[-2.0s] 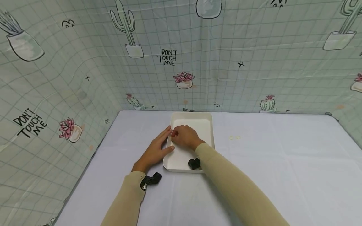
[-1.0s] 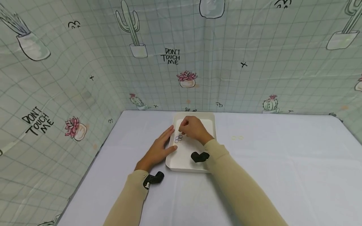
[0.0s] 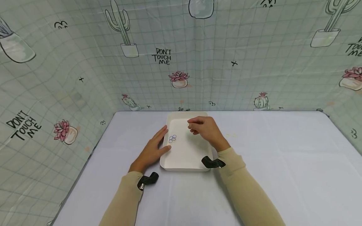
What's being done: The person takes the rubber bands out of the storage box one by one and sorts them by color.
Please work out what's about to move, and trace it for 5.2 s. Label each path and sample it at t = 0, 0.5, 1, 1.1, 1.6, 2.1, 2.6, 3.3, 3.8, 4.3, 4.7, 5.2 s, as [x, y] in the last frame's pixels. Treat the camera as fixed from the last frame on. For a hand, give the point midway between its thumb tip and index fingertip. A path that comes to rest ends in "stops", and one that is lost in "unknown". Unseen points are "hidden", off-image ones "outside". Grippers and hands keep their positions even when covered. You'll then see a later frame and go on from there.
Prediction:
yellow rubber band: [188, 124] [199, 122] [211, 122] [213, 122] [221, 124] [230, 125] [237, 126] [240, 133] [238, 134] [238, 134] [238, 134] [242, 132]
right hand: [190, 124] [200, 121] [213, 121] [215, 121] [223, 123] [231, 124] [238, 124] [241, 132] [241, 133] [241, 133] [241, 132] [244, 131]

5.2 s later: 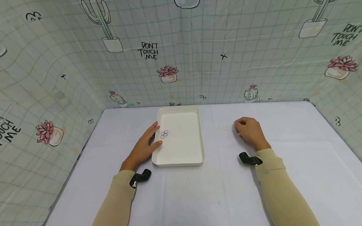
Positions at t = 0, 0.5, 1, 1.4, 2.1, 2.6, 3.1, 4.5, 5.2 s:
right hand: [235, 124] [234, 125] [230, 126] [231, 125] [235, 123] [236, 122] [230, 120] [196, 119] [177, 125]

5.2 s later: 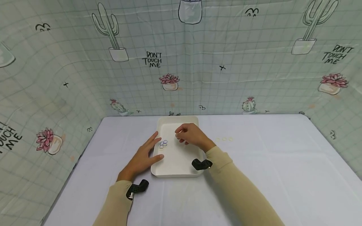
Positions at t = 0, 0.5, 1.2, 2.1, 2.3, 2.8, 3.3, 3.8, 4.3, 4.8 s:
yellow rubber band: hidden hidden hidden hidden hidden [166, 141] [168, 137] [174, 134] [182, 133] [195, 132]
right hand: [178, 134] [171, 137] [169, 143] [169, 142] [168, 142] [169, 143] [171, 137] [175, 134] [183, 133] [196, 131]

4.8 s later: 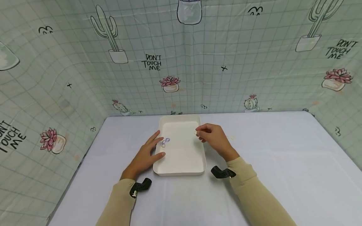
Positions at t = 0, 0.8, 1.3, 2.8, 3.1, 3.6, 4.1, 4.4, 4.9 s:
yellow rubber band: [196, 132] [214, 129] [224, 127] [239, 135] stops
right hand: [198, 131] [215, 128] [225, 125] [241, 134] stops

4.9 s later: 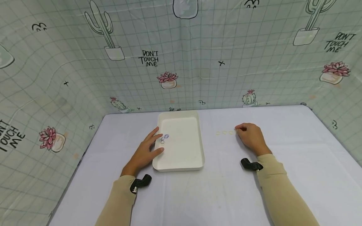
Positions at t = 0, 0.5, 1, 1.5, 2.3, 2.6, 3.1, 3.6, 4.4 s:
right hand: [237, 129] [241, 126] [241, 125] [235, 124] [220, 128] [215, 124] [203, 122] [190, 122] [169, 137]

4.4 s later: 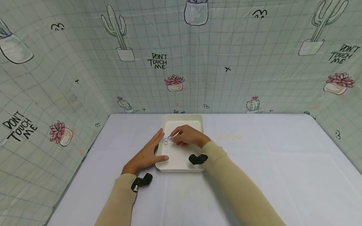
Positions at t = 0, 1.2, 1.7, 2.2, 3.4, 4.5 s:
yellow rubber band: hidden hidden [165, 143] [167, 139] [180, 121] [205, 128]
right hand: [173, 138] [167, 143] [168, 143] [170, 139] [181, 121] [208, 127]

